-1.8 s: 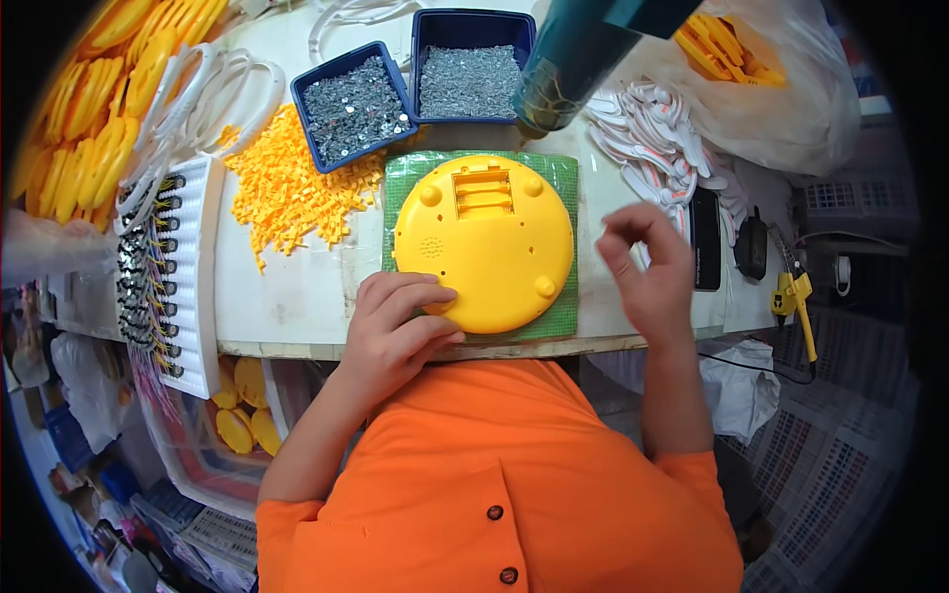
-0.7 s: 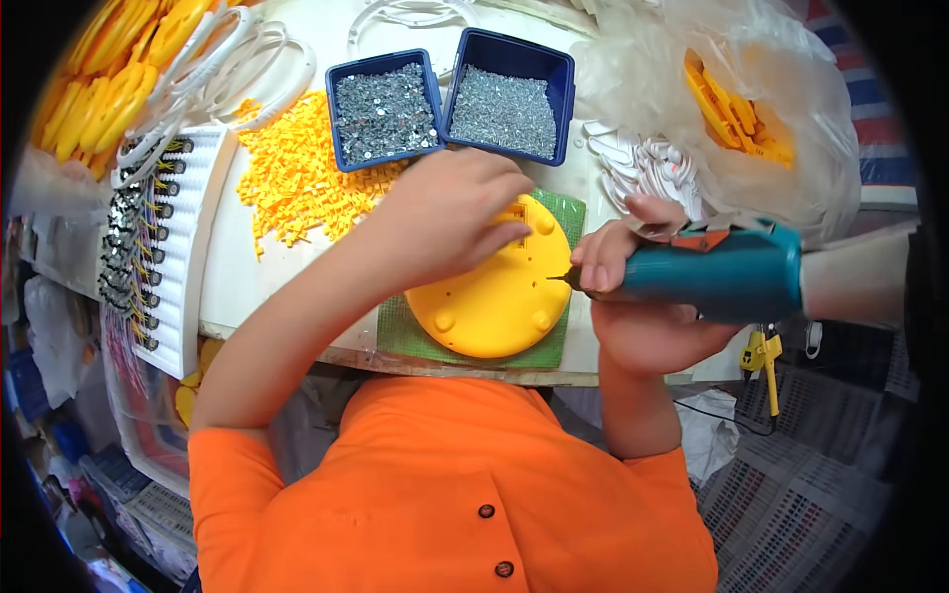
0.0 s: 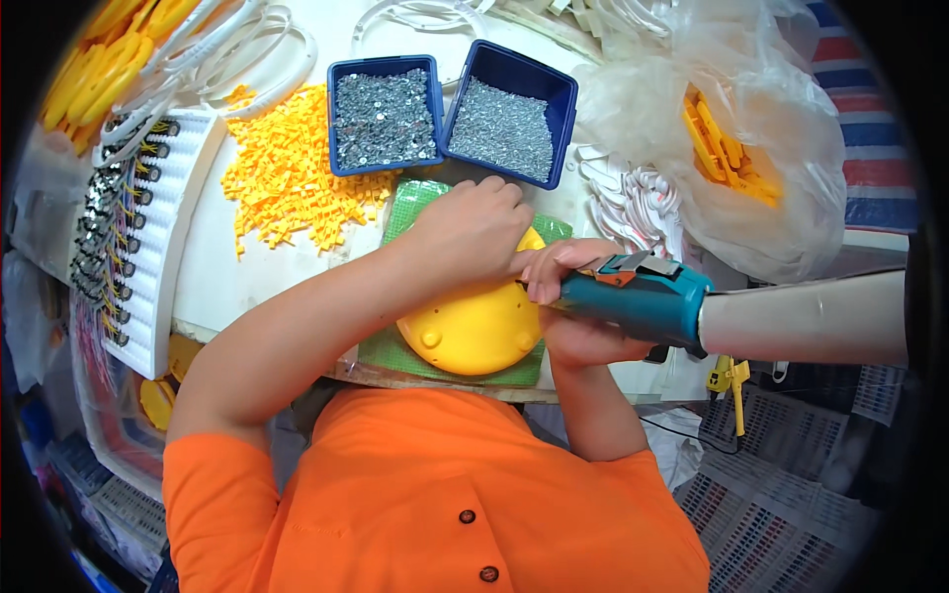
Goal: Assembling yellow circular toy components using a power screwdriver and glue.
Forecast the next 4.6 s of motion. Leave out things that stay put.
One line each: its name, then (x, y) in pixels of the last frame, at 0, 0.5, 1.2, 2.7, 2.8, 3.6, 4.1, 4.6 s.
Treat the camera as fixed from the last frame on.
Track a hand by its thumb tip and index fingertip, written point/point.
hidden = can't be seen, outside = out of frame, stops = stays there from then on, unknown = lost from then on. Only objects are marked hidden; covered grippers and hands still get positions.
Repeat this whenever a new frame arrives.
teal power screwdriver: (626, 296) (571, 330) (671, 281) (568, 183) (566, 184) (618, 208) (681, 300) (638, 305)
left hand: (520, 259)/(507, 228) (540, 260)/(514, 228) (459, 254)/(450, 205) (475, 236)/(463, 182) (474, 238)/(463, 183) (532, 260)/(512, 224) (543, 289)/(543, 251) (538, 327)/(554, 279)
right hand: (675, 322)/(565, 251) (605, 343)/(462, 291) (731, 332)/(557, 195) (615, 181)/(475, 147) (615, 182)/(477, 146) (664, 241)/(585, 164) (713, 347)/(656, 239) (664, 349)/(616, 265)

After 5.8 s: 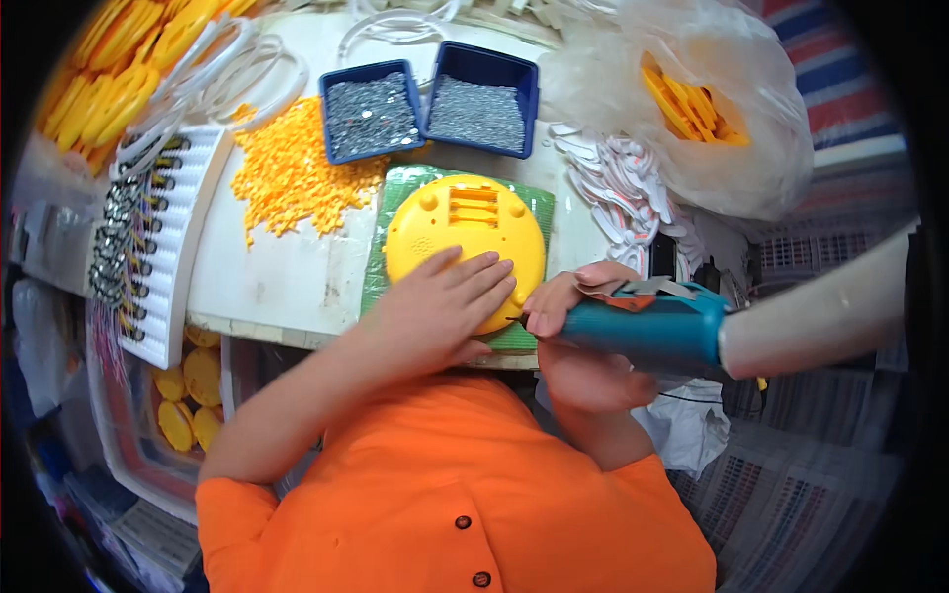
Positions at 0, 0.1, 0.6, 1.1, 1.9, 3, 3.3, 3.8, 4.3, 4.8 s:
assembled round yellow toy: (466, 252) (463, 252) (461, 252) (469, 242) (456, 333) (180, 446) (216, 414) (255, 264) hidden hidden
teal power screwdriver: (638, 326) (599, 317) (511, 331) (659, 106) (605, 71) stops
left hand: (473, 319)/(489, 268) (432, 345)/(457, 279) (431, 322)/(451, 290) (443, 322)/(460, 267) (408, 372)/(420, 346) (182, 458)/(185, 466) (218, 415)/(216, 427) (265, 269)/(255, 271) (240, 287)/(237, 285) (92, 219)/(91, 201)
right hand: (653, 349)/(564, 267) (642, 354)/(533, 270) (532, 381)/(443, 285) (725, 175)/(594, 64) (589, 293)/(556, 252) (326, 336)/(315, 324) (326, 330)/(327, 318) (340, 340)/(345, 328) (336, 333)/(346, 322) (402, 288)/(394, 290)

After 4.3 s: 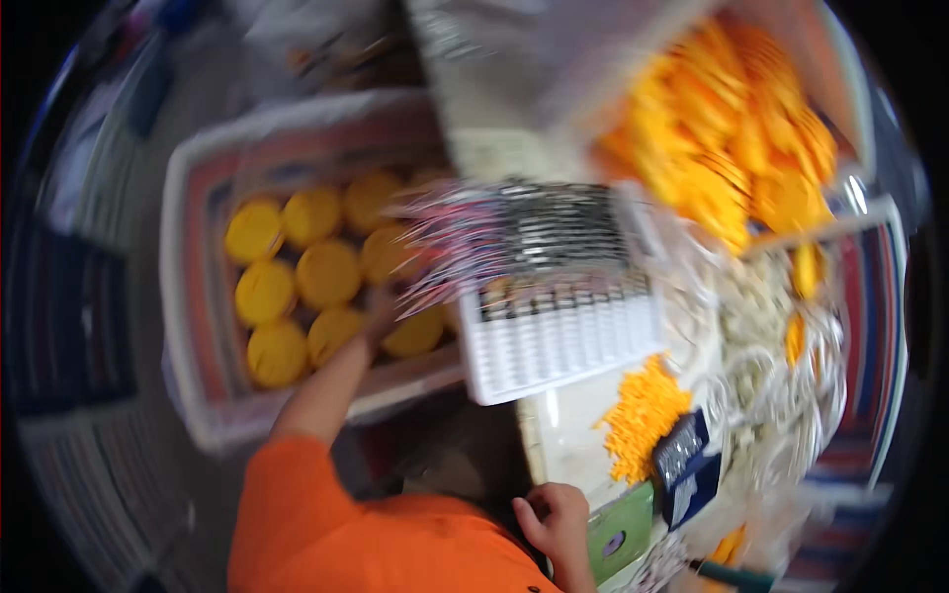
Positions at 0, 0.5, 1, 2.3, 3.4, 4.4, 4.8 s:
open round yellow toy shell: hidden (740, 216) (716, 196) (617, 540) (610, 542) (615, 542) (621, 541)
left hand: (430, 296)/(428, 287) (585, 179)/(602, 172) (687, 209)/(674, 179) (557, 540)/(578, 526) (558, 548)/(577, 533) (566, 546)/(582, 532) (589, 548)/(620, 523)
right hand: (528, 503)/(541, 506) (574, 520)/(571, 517) (573, 525)/(573, 520) (697, 497)/(695, 496) (705, 487)/(706, 488) (621, 563)/(629, 559) (606, 559)/(615, 550)

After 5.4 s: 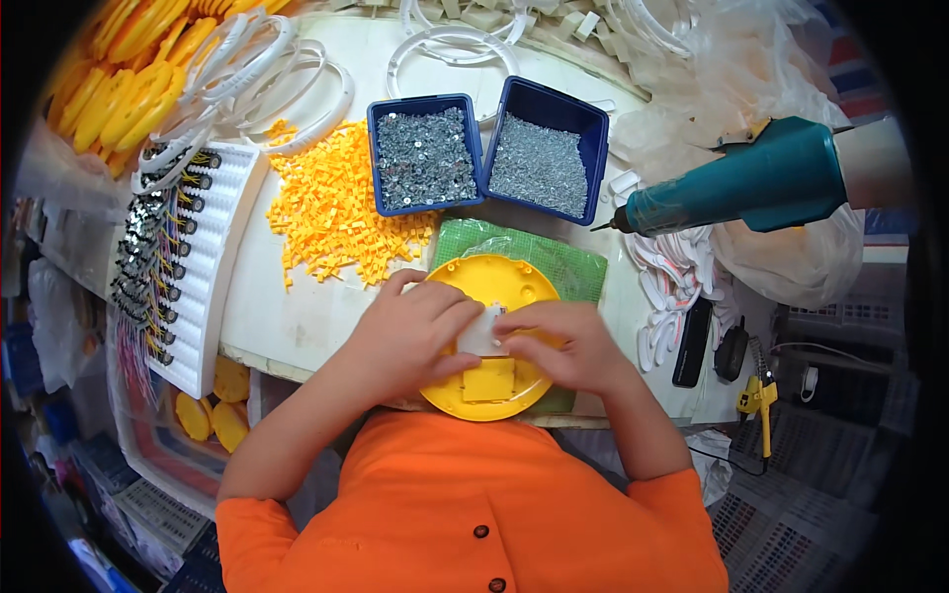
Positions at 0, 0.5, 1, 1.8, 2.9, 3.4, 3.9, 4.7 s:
teal power screwdriver: (738, 184) (738, 184) (738, 184) (738, 184) (738, 184) (738, 184) (738, 184) (699, 237)
small white gearbox: (480, 331) (498, 330) stops
left hand: (471, 361)/(480, 309) (494, 299)/(514, 259) (522, 164)/(518, 153) (475, 313)/(469, 308) (517, 163)/(516, 154) (464, 280)/(466, 274) (473, 348)/(472, 337) (473, 363)/(474, 341)
right hand: (515, 338)/(511, 326) (555, 171)/(560, 163) (577, 214)/(583, 207) (552, 263)/(557, 258) (591, 208)/(590, 200) (570, 297)/(568, 287) (540, 349)/(541, 339) (761, 318)/(631, 209)

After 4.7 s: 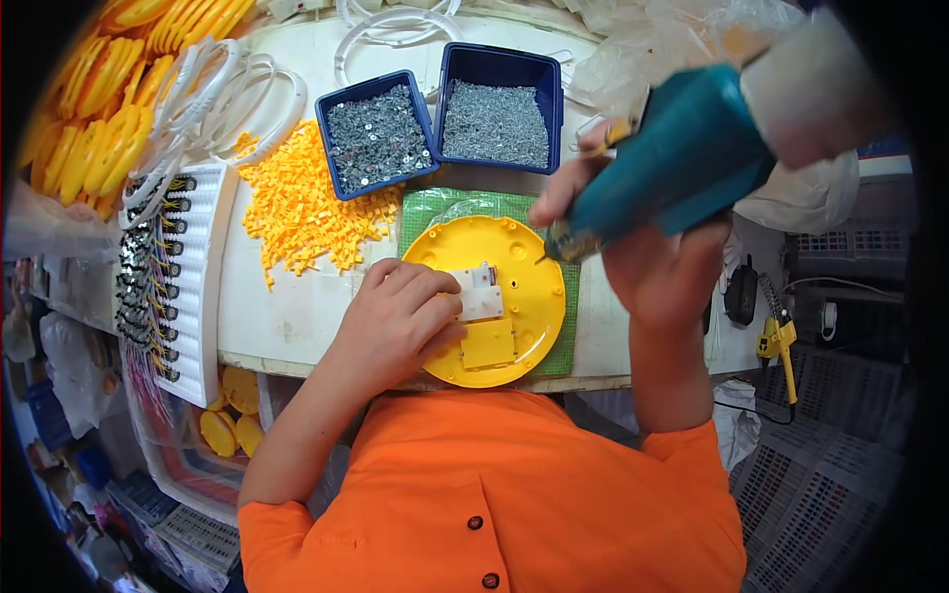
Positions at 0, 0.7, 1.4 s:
teal power screwdriver: (664, 160) (603, 341) (605, 239)
small white gearbox: (476, 294) (492, 306) (477, 294)
left hand: (457, 333)/(452, 310) (509, 331)/(514, 251) (454, 370)/(461, 323)
right hand: (740, 225)/(571, 137) (613, 361)/(517, 310) (665, 261)/(522, 189)

